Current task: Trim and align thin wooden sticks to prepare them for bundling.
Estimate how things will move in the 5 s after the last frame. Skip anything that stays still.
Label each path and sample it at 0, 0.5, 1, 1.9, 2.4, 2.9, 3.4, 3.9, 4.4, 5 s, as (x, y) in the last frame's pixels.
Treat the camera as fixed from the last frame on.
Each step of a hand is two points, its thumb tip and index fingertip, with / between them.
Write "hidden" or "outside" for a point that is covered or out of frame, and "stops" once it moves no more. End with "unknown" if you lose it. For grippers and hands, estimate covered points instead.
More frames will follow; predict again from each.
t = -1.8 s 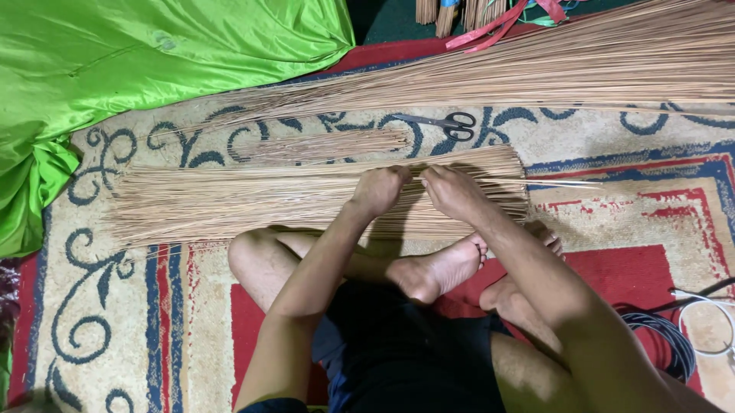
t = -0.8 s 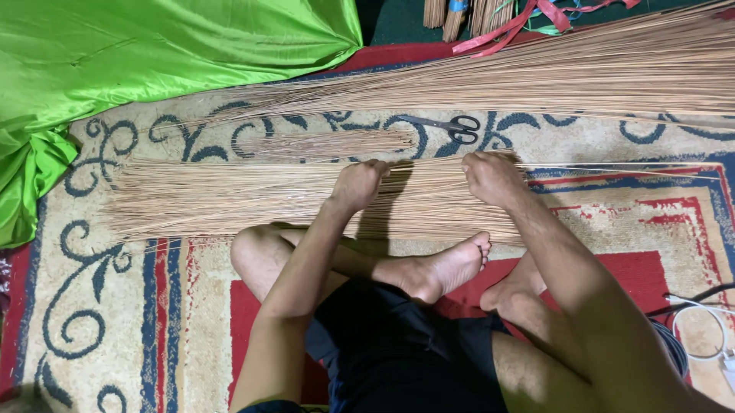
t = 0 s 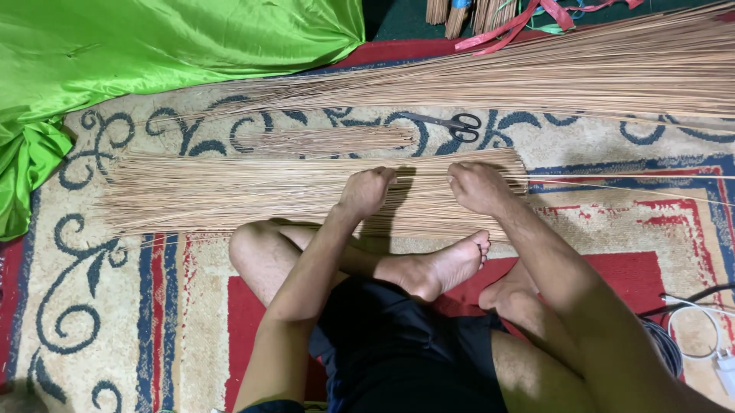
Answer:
black-handled scissors: (448, 124) (448, 124) (448, 124) (448, 118) (445, 128) (426, 105) (395, 126) (386, 120) (375, 120) (375, 127)
few long thin sticks: (523, 178) (527, 181) (525, 189) (516, 181) (512, 179) (499, 181) (497, 189) (495, 188) (491, 188) (480, 189)
left hand: (384, 184)/(392, 182) (390, 185)/(396, 183) (386, 182)/(392, 180) (373, 150)/(376, 139) (372, 148)/(375, 137) (379, 150)/(384, 140) (385, 153)/(390, 144) (384, 152)/(391, 144) (385, 156)/(391, 150) (383, 158)/(388, 155)
right hand: (453, 184)/(448, 179) (456, 182)/(452, 182) (423, 185)/(419, 185) (458, 133)/(457, 130) (466, 146)/(465, 134) (435, 136)/(450, 112) (417, 137)/(427, 128) (408, 136)/(420, 123) (397, 134)/(413, 120) (399, 135)/(407, 123)

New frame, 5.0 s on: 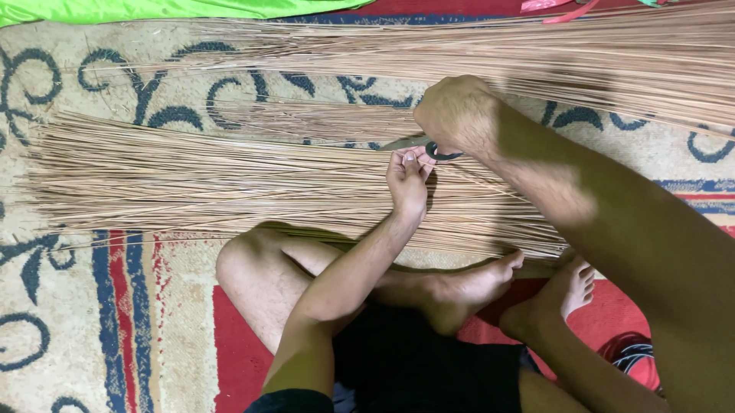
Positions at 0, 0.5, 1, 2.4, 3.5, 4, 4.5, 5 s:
black-handled scissors: (426, 139) (473, 107) stops
few long thin sticks: (528, 211) (549, 207) (542, 205) (595, 219) (373, 194) hidden hidden hidden
bundle of trimmed sticks: (305, 188) (305, 188) (305, 188) (305, 188) (305, 188) (325, 185) (329, 188) (328, 182)
left hand: (410, 154)/(417, 151) (401, 150)/(407, 140) (390, 158)/(397, 146) (361, 186)/(365, 177) (428, 203)/(434, 198) (390, 201)/(395, 199) (392, 235)/(392, 185) (356, 223)/(356, 159)
right hand: (448, 144)/(461, 129) (496, 124)/(502, 112) (504, 124)/(498, 114) (518, 212)/(507, 202) (460, 204)/(460, 201) (496, 201)/(497, 198) (480, 214)/(497, 183) (465, 204)/(485, 161)

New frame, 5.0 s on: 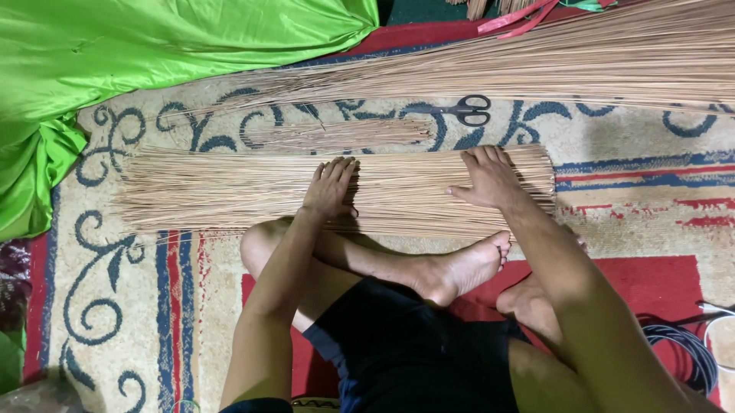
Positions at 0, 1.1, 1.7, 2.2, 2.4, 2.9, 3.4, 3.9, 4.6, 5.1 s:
left hand: (358, 216)/(354, 162) (382, 192)/(368, 158) (384, 183)/(369, 157) (377, 175)/(363, 165) (362, 159)/(345, 159) (349, 152)/(333, 153) (326, 113)/(319, 116) (333, 127)/(336, 122) (346, 124)/(348, 121) (352, 129)/(345, 118)

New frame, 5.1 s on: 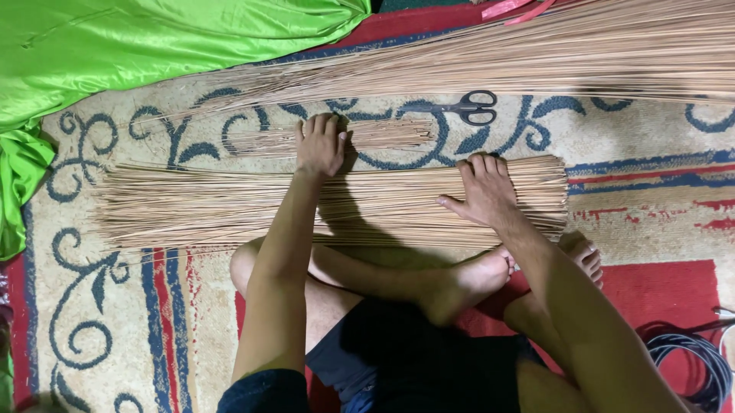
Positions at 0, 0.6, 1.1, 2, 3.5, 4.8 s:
single long thin stick: hidden hidden hidden (432, 95) (432, 131) (433, 182)
left hand: (345, 134)/(336, 121) (405, 192)/(394, 166) (405, 186)/(394, 165) (403, 107)/(406, 105) (404, 137)/(404, 130) (420, 190)/(423, 181)
right hand: (442, 201)/(462, 164) (443, 197)/(460, 160) (452, 190)/(470, 153) (464, 134)/(463, 116) (448, 145)/(450, 126) (442, 187)/(444, 183)

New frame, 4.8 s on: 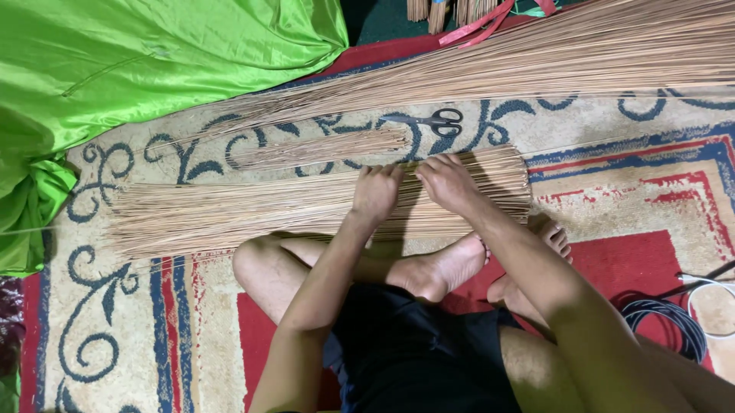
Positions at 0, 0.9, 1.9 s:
single long thin stick: (410, 173) (418, 170) (369, 180)
right hand: (418, 176)/(420, 174) (430, 177)/(432, 175) (513, 174)/(513, 169)

